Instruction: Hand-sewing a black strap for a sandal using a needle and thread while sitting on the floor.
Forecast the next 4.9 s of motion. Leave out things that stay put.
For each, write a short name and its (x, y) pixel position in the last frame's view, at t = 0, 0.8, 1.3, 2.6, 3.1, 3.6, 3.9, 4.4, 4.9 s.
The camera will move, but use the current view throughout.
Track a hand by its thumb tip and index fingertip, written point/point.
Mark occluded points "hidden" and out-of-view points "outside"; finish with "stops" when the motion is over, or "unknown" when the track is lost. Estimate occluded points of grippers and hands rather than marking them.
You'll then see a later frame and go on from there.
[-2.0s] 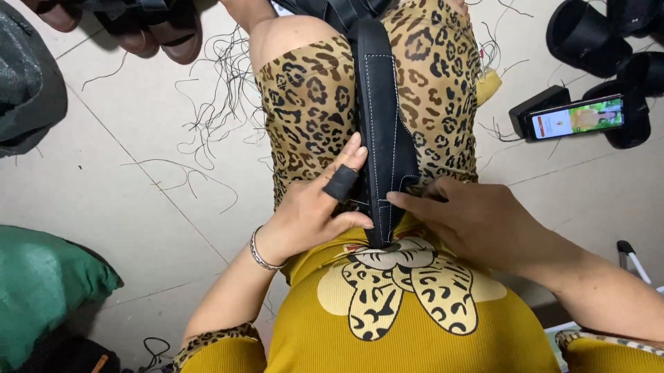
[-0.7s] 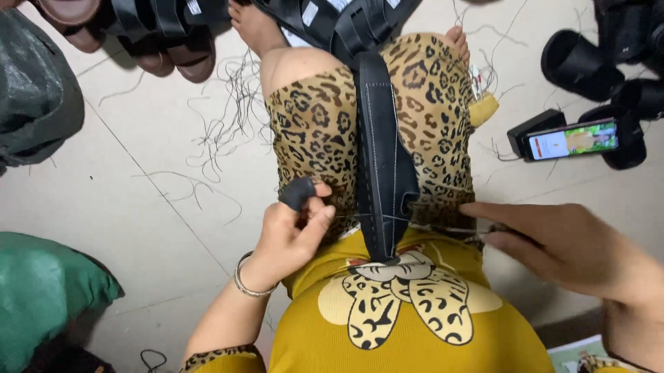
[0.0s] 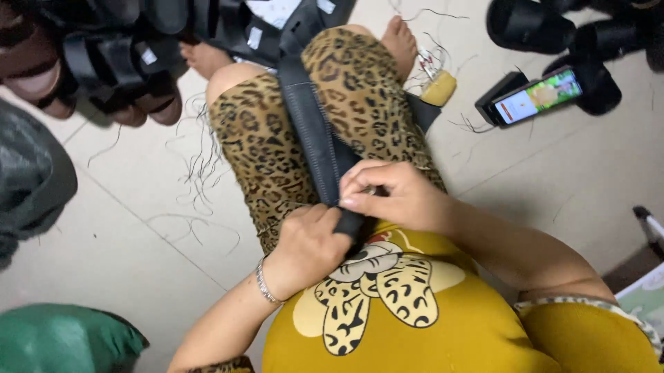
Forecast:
black sandal with white stitching: (320, 150) (316, 150) (316, 150) (316, 150) (316, 150) (316, 150) (316, 150) (316, 150) (303, 148)
sewing awl with hooked needle: (373, 190) (583, 33) hidden (509, 145) (509, 142) (491, 144) (497, 141) (448, 135) (429, 124)
thin sewing thread: (340, 205) (339, 201) (348, 203) (308, 198) (305, 196) (302, 196) (304, 192) (340, 177) hidden
left hand: (349, 228)/(337, 242) (284, 248)/(270, 272) (202, 146)/(211, 120) (211, 192)/(210, 196) (206, 207)/(214, 195) (210, 193)/(209, 194) (208, 194)/(207, 196) (256, 190)/(230, 162) (345, 221)/(302, 174)
right hand: (348, 205)/(344, 204) (556, 36)/(556, 22) (393, 231)/(389, 235) (506, 146)/(537, 126) (507, 141)/(538, 125) (489, 142)/(514, 128) (489, 137)/(510, 127) (438, 136)/(443, 123) (417, 118)/(412, 100)

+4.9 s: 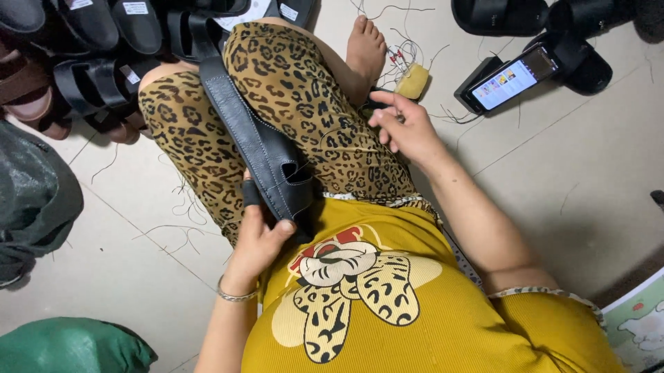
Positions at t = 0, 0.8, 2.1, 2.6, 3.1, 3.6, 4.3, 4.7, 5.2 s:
black sandal with white stitching: (257, 148) (250, 164) (271, 159) (256, 154) (266, 156) (268, 152) stops
sewing awl with hooked needle: (395, 117) (317, 206) (347, 197) (309, 206) (325, 201) (363, 191) (323, 164) (313, 202) (498, 28)
thin sewing thread: hidden hidden (272, 216) (272, 216) (292, 210) (276, 206) (305, 194) (280, 217) (311, 198)
left hand: (309, 218)/(269, 176) (309, 239)/(249, 194) (315, 237)/(270, 166) (317, 229)/(265, 166) (291, 219)/(288, 205) (226, 197)/(208, 192) (303, 217)/(306, 227) (267, 270)/(262, 268) (274, 241)/(254, 265)
right hand: (382, 113)/(377, 96) (301, 219)/(284, 181) (359, 219)/(325, 211) (316, 206)/(310, 197) (325, 209)/(319, 180) (344, 210)/(347, 217) (307, 177)/(306, 186) (296, 216)/(277, 218) (478, 34)/(475, 21)

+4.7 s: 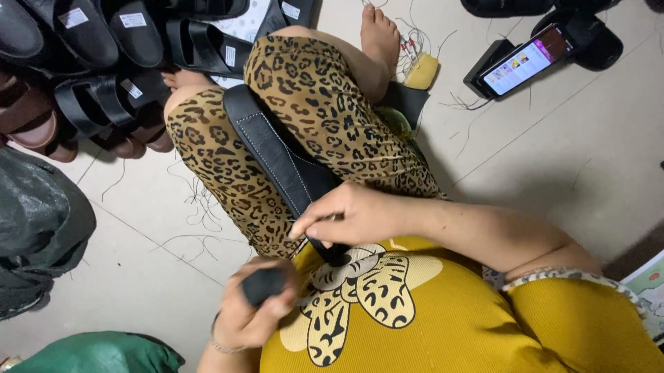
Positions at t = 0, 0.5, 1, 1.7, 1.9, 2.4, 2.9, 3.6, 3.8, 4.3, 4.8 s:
sewing awl with hooked needle: (330, 218) (516, 25) (461, 87) (384, 174) (362, 199) (363, 198) (344, 202) (333, 204) (332, 206) (422, 184) (385, 187)
thin sewing thread: (298, 236) (325, 209) (327, 221) (306, 216) (306, 215) (306, 215) (305, 219) (292, 234) (298, 230) (299, 217) (308, 211)
left hand: (289, 294)/(284, 292) (288, 253)/(269, 279) (199, 195)/(207, 162) (224, 208)/(200, 178) (328, 233)/(281, 166) (337, 232)/(283, 165) (296, 234)/(291, 221) (271, 265)/(273, 265) (263, 249)/(271, 253) (254, 228)/(235, 214) (253, 217)/(248, 215)
right hand: (314, 233)/(294, 235) (494, 31)/(490, 18) (388, 234)/(381, 237) (389, 185)/(362, 161) (373, 217)/(338, 207) (374, 223)/(341, 202) (337, 214)/(338, 190) (331, 213)/(325, 187) (329, 216)/(320, 190) (423, 192)/(397, 160) (362, 208)/(366, 209)

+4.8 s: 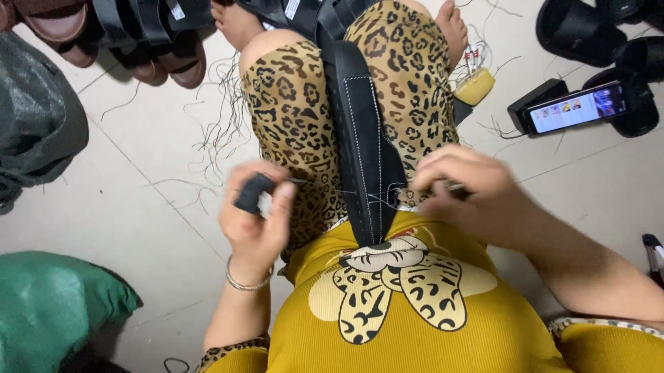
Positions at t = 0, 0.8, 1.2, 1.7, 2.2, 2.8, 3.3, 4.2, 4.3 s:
sewing awl with hooked needle: (448, 190) (405, 186) (453, 172) (506, 156) (464, 168) (416, 183) (410, 184) (463, 186) (433, 186)
thin sewing thread: (358, 193) (363, 215) (329, 222) (379, 195) (373, 181) (346, 192) (346, 192) (345, 189) (361, 189)
left hand: (294, 184)/(289, 180) (358, 225)/(347, 233) (293, 212)/(300, 206) (292, 200)/(319, 196) (153, 79)/(188, 74) (343, 199)/(321, 135) (369, 212)/(340, 133) (322, 189)/(311, 165) (307, 175)/(291, 154)
right hand: (420, 205)/(417, 206) (379, 194)/(363, 198) (362, 186)/(365, 191) (490, 146)/(484, 115) (409, 191)/(428, 214) (418, 217)/(385, 185) (411, 215)/(385, 181) (475, 195)/(446, 171) (425, 198)/(406, 183)

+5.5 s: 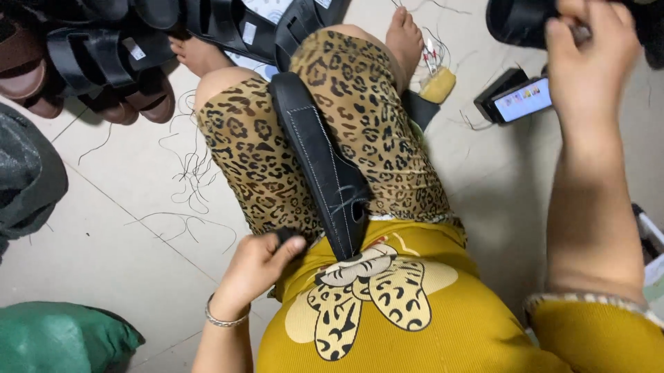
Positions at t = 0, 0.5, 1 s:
sewing awl with hooked needle: (579, 29) (523, 72) (467, 113)
thin sewing thread: (344, 202) (360, 211) (323, 199)
left hand: (300, 242)/(277, 268) (248, 154)/(250, 169) (149, 141)/(158, 147)
right hand: (547, 32)/(550, 14) (407, 239)/(399, 238) (441, 114)/(442, 83)

